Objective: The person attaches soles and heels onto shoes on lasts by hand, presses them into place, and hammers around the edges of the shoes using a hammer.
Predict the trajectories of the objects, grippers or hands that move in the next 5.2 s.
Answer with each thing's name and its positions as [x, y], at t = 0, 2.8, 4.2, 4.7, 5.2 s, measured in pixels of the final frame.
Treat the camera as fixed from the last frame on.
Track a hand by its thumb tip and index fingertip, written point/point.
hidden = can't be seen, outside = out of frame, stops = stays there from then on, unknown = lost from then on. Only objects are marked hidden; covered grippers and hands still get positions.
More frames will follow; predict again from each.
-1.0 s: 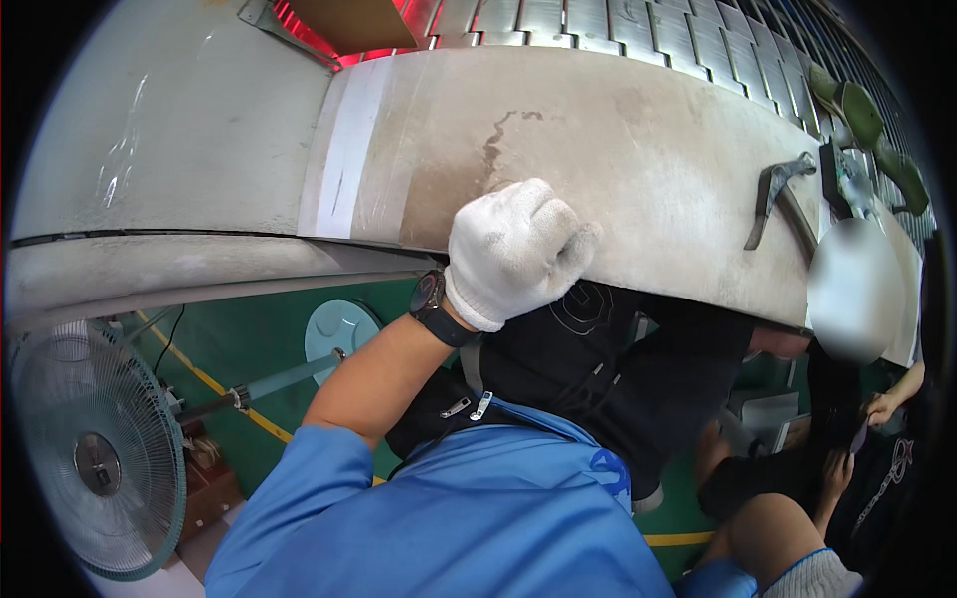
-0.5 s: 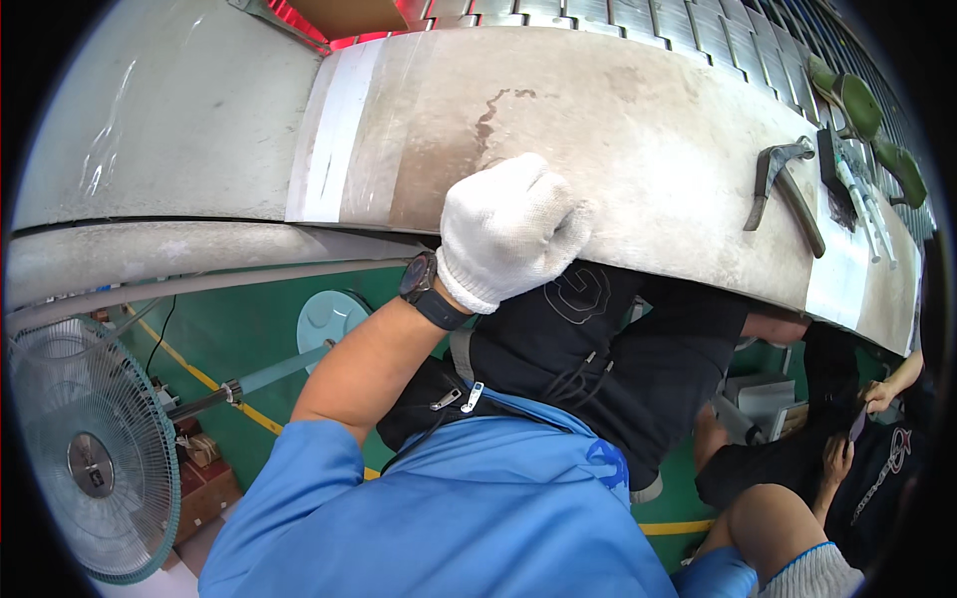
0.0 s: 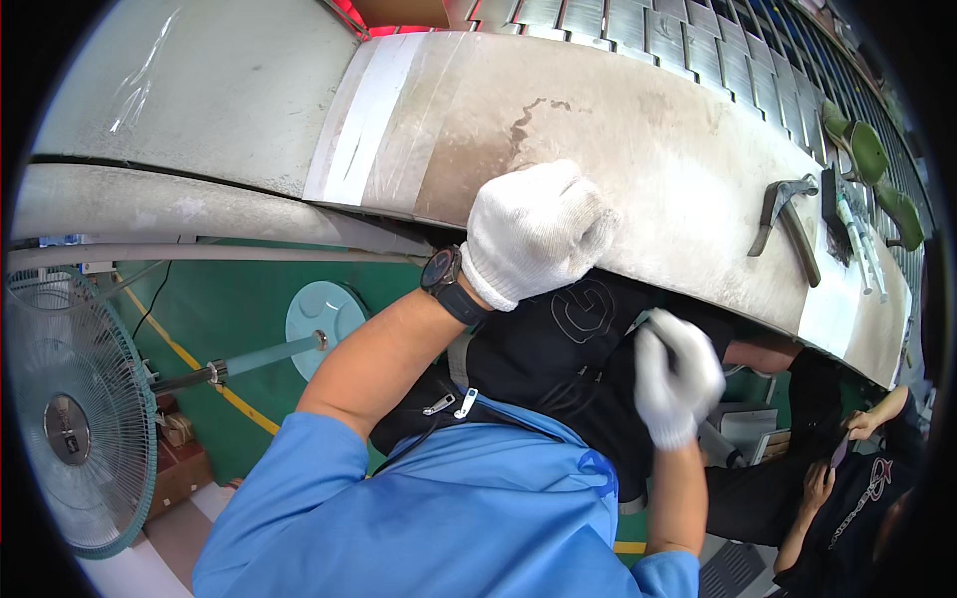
left hand: [611, 211]/[580, 223] [577, 224]/[557, 229] [570, 222]/[543, 226] [565, 219]/[540, 220] [549, 211]/[518, 219]
right hand: [655, 341]/[658, 329] [619, 85]/[619, 85] [610, 85]/[612, 86] [604, 82]/[606, 83] [644, 302]/[641, 283]

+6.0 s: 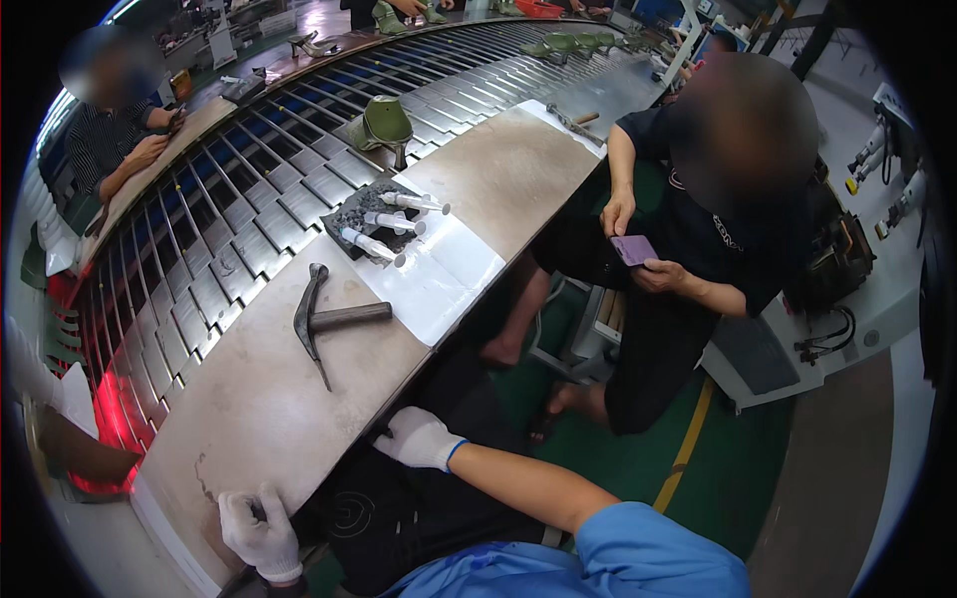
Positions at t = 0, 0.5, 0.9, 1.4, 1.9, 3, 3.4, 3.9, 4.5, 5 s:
left hand: [261, 489]/[258, 511] [262, 492]/[257, 513] [252, 502]/[250, 526] [260, 495]/[256, 517] [259, 500]/[256, 523] [257, 507]/[254, 530] [253, 512]/[251, 536] [258, 518]/[255, 541] [264, 514]/[257, 537] [266, 513]/[256, 536]
right hand: [378, 441]/[390, 432] [491, 368]/[494, 368] [508, 464]/[515, 463] [514, 458]/[524, 454] [547, 327]/[542, 329] [617, 258]/[593, 267] [525, 288]/[516, 300] [422, 364]/[421, 344] [374, 428]/[368, 395] [376, 427]/[373, 397]

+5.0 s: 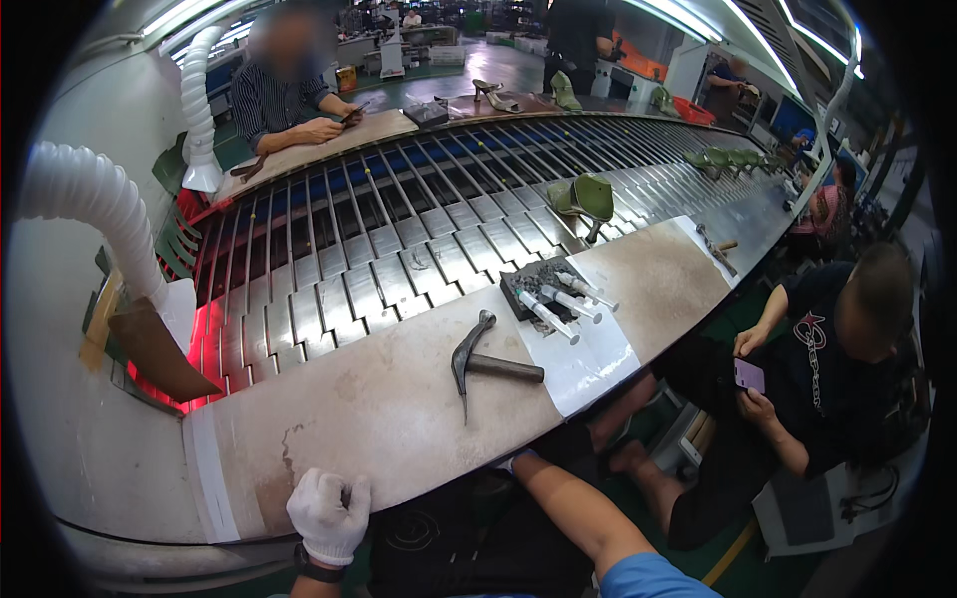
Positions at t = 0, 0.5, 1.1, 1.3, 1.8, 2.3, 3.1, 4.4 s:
left hand: [362, 483]/[343, 497] [359, 483]/[341, 499] [348, 489]/[331, 503] [349, 486]/[331, 499] [344, 484]/[329, 501] [327, 499]/[312, 511] [139, 548]/[140, 523] [92, 530]/[98, 481]
right hand: [466, 451]/[472, 424] [466, 453]/[469, 428] [457, 455]/[461, 431] [458, 454]/[462, 430] [460, 454]/[462, 432] [452, 458]/[455, 437] [469, 456]/[465, 441] [468, 458]/[467, 439]

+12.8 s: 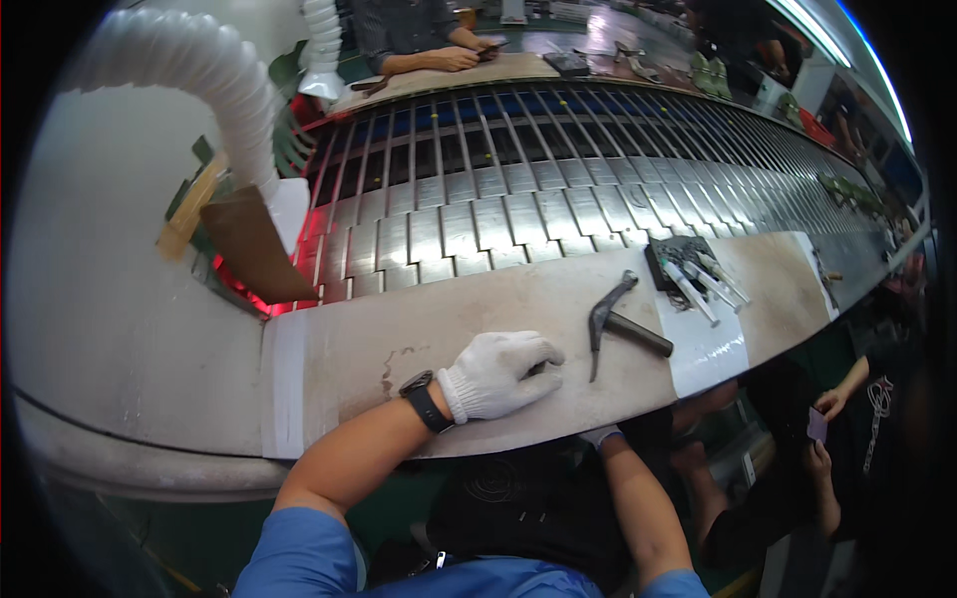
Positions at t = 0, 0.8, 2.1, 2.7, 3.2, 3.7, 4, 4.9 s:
left hand: [547, 377]/[546, 361] [534, 378]/[537, 361] [532, 381]/[538, 363] [527, 381]/[534, 363] [537, 385]/[543, 364] [541, 385]/[543, 368] [539, 388]/[540, 369] [531, 387]/[539, 367]

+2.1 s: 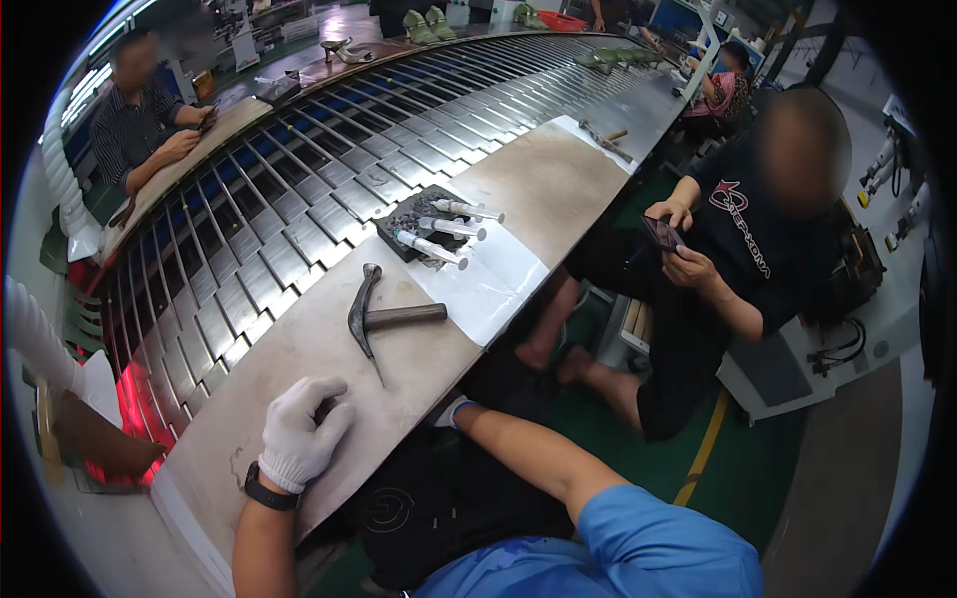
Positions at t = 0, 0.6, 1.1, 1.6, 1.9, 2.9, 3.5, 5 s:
right hand: [406, 402]/[400, 389] [406, 404]/[398, 396] [412, 423]/[403, 399] stops

